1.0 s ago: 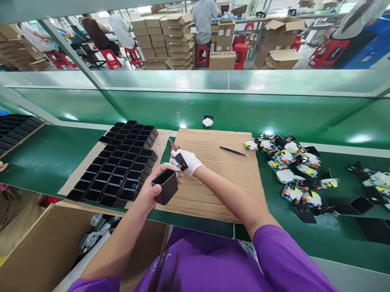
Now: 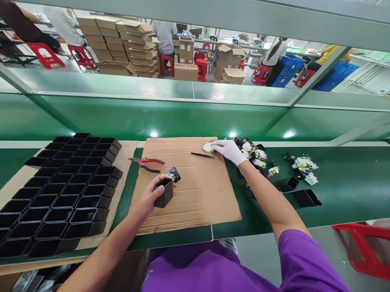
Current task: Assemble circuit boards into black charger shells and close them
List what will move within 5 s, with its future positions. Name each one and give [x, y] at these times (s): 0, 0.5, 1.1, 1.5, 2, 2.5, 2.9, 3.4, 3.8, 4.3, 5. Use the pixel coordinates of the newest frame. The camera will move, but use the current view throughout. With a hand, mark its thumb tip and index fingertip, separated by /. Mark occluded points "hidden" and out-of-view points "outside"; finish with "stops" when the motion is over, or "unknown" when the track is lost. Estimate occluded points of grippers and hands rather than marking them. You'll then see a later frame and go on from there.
black charger shell: [163, 192] [179, 179] [176, 182] [185, 186] [186, 186] [186, 189] [186, 189] [186, 190] [186, 190] [187, 192] [186, 187]
circuit board with black plug cap: [172, 177] [194, 173] [191, 175] [202, 174] [200, 184] [196, 187] [195, 187] [195, 187] [195, 188] [196, 189] [192, 188]
left hand: [162, 185]/[169, 179] [165, 164]/[189, 169] [163, 165]/[186, 176] [180, 189]/[193, 179] [198, 198]/[193, 176] [196, 201]/[193, 178] [196, 201]/[193, 178] [196, 202]/[194, 178] [196, 202]/[194, 178] [195, 205]/[195, 181] [199, 200]/[194, 176]
right hand: [213, 145]/[209, 146] [196, 187]/[194, 176] [187, 187]/[186, 175] [198, 182]/[201, 166] [194, 196]/[198, 175] [190, 202]/[192, 177] [190, 201]/[191, 177] [189, 201]/[192, 177] [190, 201]/[192, 177] [191, 201]/[191, 182] [187, 195]/[188, 173]

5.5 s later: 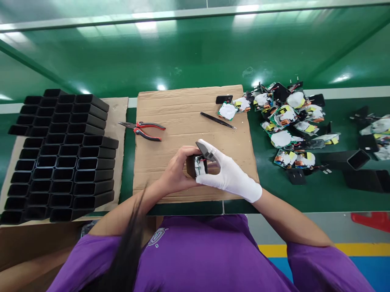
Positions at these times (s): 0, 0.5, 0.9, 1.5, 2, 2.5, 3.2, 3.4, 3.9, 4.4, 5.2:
black charger shell: [193, 166] [191, 162] [193, 163] [194, 163] [193, 165] [193, 165] [193, 166] [193, 166] [194, 163] [199, 156] [196, 151]
circuit board with black plug cap: [199, 165] [199, 159] [202, 160] [207, 164] [205, 165] [204, 165] [204, 166] [204, 167] [200, 161] [201, 154] [196, 148]
left hand: [208, 184]/[200, 153] [205, 173]/[197, 152] [207, 175]/[201, 152] [208, 177]/[203, 151] [205, 178]/[202, 151] [205, 177]/[203, 151] [205, 177]/[204, 153] [204, 176]/[203, 153] [207, 173]/[202, 150] [200, 162]/[202, 142] [199, 153]/[202, 141]
right hand: [194, 178]/[194, 142] [196, 169]/[195, 147] [195, 175]/[195, 150] [204, 183]/[205, 150] [200, 184]/[201, 154] [199, 182]/[199, 153] [199, 184]/[200, 156] [199, 183]/[199, 156] [194, 170]/[194, 151] [191, 164]/[192, 148] [194, 158]/[194, 139]

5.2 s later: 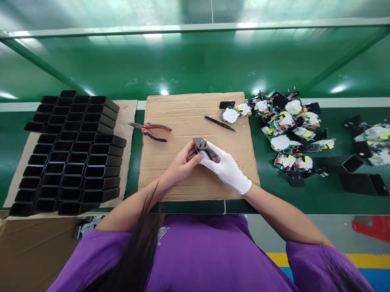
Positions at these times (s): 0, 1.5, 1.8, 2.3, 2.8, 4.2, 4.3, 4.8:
black charger shell: [201, 151] [178, 142] [176, 144] [172, 148] [185, 70] hidden hidden hidden
circuit board with black plug cap: [201, 148] [189, 136] [190, 137] [179, 143] [187, 69] [120, 71] stops
circuit board with black plug cap: [230, 115] [230, 115] [230, 115] [230, 115] hidden [230, 146] [231, 147] [227, 142]
black charger shell: hidden hidden hidden hidden hidden [99, 147] [104, 144] [189, 148]
left hand: [204, 153]/[207, 142] [160, 127]/[197, 143] [158, 126]/[193, 145] [198, 149]/[183, 127] [188, 136]/[185, 126] [121, 143]/[110, 139] [123, 143]/[114, 136] [186, 151]/[190, 148]
right hand: [199, 158]/[199, 140] [222, 141]/[207, 145] [216, 144]/[206, 144] [184, 152]/[178, 133] [185, 83]/[189, 71] [233, 153]/[225, 124] [234, 156]/[225, 128] [223, 150]/[224, 130]

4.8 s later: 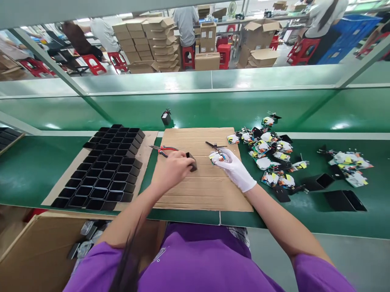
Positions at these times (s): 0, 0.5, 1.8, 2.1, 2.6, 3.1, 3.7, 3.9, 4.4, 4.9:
circuit board with black plug cap: [218, 157] [211, 163] [216, 159] [215, 160] [211, 169] [211, 171] [213, 172] [210, 175] [209, 177] [208, 178]
black charger shell: [191, 162] [198, 165] [196, 161] [198, 163] [197, 166] [200, 165] [200, 170] [199, 172] stops
left hand: [189, 164]/[192, 163] [207, 171]/[205, 158] [203, 170]/[200, 150] [199, 172]/[198, 157] [205, 175]/[193, 157] [201, 175]/[200, 163] [204, 181]/[205, 163] [205, 182]/[206, 164] [204, 181]/[206, 164] [202, 180]/[206, 164]
right hand: [214, 161]/[216, 149] [206, 168]/[212, 151] [209, 162]/[213, 151] [209, 163]/[215, 148] [204, 172]/[210, 158] [206, 173]/[211, 159] [206, 176]/[212, 159] [204, 180]/[208, 162] [202, 181]/[207, 166] [203, 182]/[204, 166]

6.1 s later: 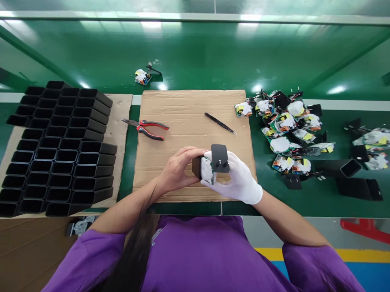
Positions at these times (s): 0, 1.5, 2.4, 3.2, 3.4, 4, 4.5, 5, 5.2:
circuit board with black plug cap: [208, 170] [212, 167] [209, 167] [207, 168] [205, 165] [205, 155] [202, 153] [201, 154] [193, 150]
black charger shell: [198, 166] [199, 165] [198, 166] [198, 167] [198, 165] [204, 160] [201, 158] [201, 158] [195, 152]
left hand: [203, 172]/[207, 153] [207, 177]/[207, 153] [205, 173]/[208, 153] [200, 173]/[207, 154] [202, 171]/[204, 151] [200, 161]/[206, 147] [203, 158]/[206, 146] [203, 160]/[206, 150] [191, 144]/[197, 136]
right hand: [203, 179]/[203, 161] [207, 181]/[211, 154] [203, 180]/[206, 158] [202, 179]/[203, 164] [199, 178]/[203, 148] [196, 167]/[196, 146] [196, 162]/[193, 147] [197, 162]/[193, 145] [195, 168]/[195, 138]

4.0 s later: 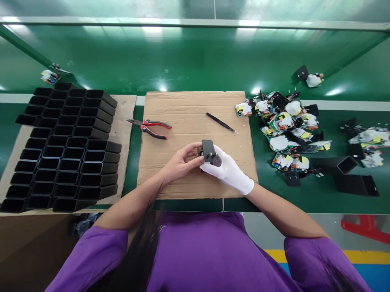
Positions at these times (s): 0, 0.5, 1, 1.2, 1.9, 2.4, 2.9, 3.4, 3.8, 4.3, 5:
circuit board with black plug cap: [208, 152] [204, 150] [203, 151] [196, 148] [173, 128] [187, 145] [203, 152] [204, 152] [204, 151] [204, 159] [192, 128]
black charger shell: [207, 157] [204, 155] [204, 156] [198, 150] [171, 145] [189, 147] [199, 155] [205, 156] [205, 155] [204, 160] [175, 138]
left hand: [203, 157]/[208, 145] [206, 155]/[208, 145] [206, 157]/[208, 148] [194, 141]/[199, 135] [166, 137]/[181, 135] [184, 134]/[190, 134] [205, 158]/[203, 141] [204, 158]/[209, 150] [205, 160]/[205, 139] [204, 154]/[207, 146] [161, 129]/[192, 130]
right hand: [199, 164]/[199, 145] [199, 159]/[196, 145] [200, 159]/[196, 143] [198, 165]/[198, 137] [208, 154]/[203, 143] [199, 164]/[201, 137] [199, 160]/[198, 146] [198, 162]/[200, 146] [195, 163]/[198, 141] [197, 170]/[203, 149] [211, 150]/[206, 144]

